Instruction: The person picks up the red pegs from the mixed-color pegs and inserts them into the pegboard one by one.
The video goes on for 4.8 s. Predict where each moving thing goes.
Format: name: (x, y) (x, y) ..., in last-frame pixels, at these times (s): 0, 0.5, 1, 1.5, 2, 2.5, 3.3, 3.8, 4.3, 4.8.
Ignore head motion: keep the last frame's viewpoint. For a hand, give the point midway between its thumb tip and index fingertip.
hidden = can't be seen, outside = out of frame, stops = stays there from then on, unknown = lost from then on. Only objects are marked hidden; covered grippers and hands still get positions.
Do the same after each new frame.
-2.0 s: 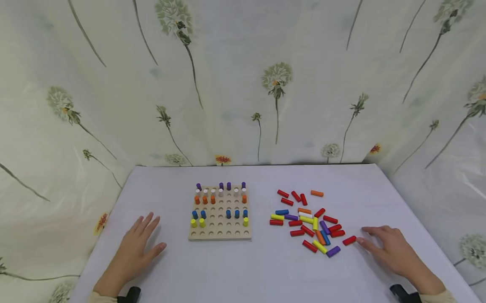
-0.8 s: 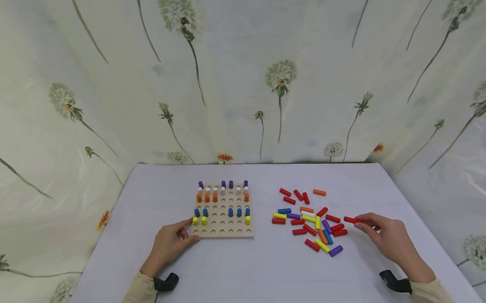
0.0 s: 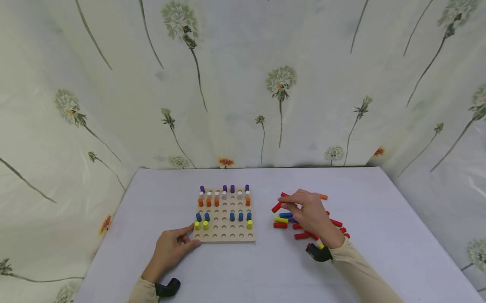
red peg: (277, 207) (242, 207) (215, 223) (204, 231) (198, 235) (197, 235) hidden hidden (197, 234) (197, 234)
right hand: (288, 202) (254, 203) (227, 216) (216, 223) (210, 226) (205, 229) (205, 229) (204, 229) (213, 228) (250, 221)

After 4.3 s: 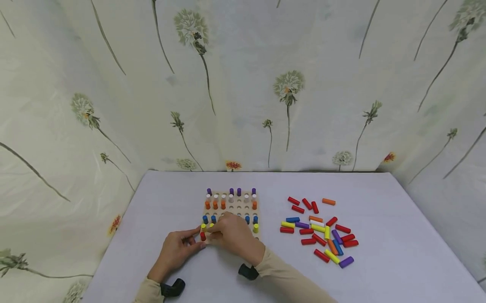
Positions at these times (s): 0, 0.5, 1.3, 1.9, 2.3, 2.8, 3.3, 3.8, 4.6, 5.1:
red peg: (287, 230) (285, 230) (283, 231) (281, 231) (278, 224) (275, 218) (262, 211) (235, 216) (215, 235) (214, 237)
right hand: (219, 231) (256, 224) (286, 228) (286, 228) (284, 225) (280, 216) (271, 205) (247, 210) (225, 227) (222, 229)

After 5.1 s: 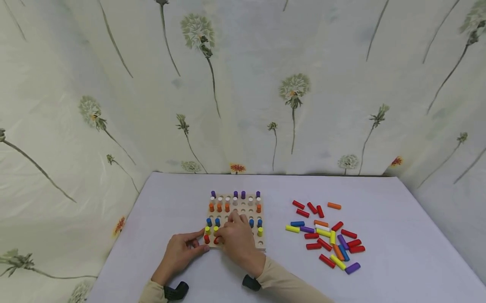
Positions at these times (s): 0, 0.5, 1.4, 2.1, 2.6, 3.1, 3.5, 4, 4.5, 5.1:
red peg: (298, 205) (298, 205) (298, 205) (297, 202) (297, 200) (294, 201) (294, 202) (296, 203) (295, 207) (288, 206)
right hand: (226, 231) (221, 233) (222, 236) (272, 200) (298, 199) (296, 199) (296, 200) (298, 203) (300, 205) (294, 203)

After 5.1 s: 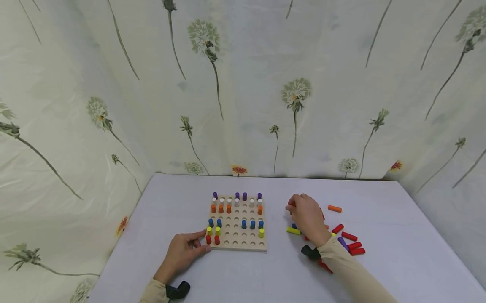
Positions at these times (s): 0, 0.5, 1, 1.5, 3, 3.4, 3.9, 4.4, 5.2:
red peg: (289, 208) (286, 202) (276, 204) (260, 218) (227, 241) stops
right hand: (295, 206) (293, 196) (286, 198) (270, 211) (235, 234) (235, 234) (231, 236) (231, 237) (268, 214)

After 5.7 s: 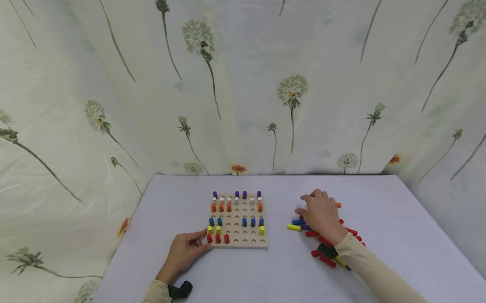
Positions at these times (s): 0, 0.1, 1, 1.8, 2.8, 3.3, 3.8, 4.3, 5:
red peg: (301, 215) (301, 215) (301, 214) (297, 214) (245, 232) (238, 239) stops
right hand: (306, 203) (307, 206) (306, 212) (304, 208) (255, 226) (247, 232) (243, 235) stops

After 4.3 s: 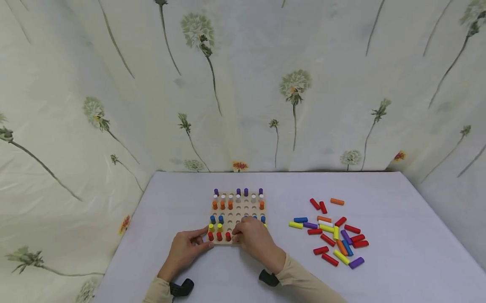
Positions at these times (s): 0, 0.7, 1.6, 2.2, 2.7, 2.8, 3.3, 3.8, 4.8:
red peg: (314, 231) (314, 231) (313, 232) (312, 234) (299, 226) (293, 224) (274, 234) (263, 239) (246, 237)
right hand: (243, 233) (243, 233) (315, 230) (316, 235) (302, 222) (296, 221) (282, 228) (271, 232) (253, 234)

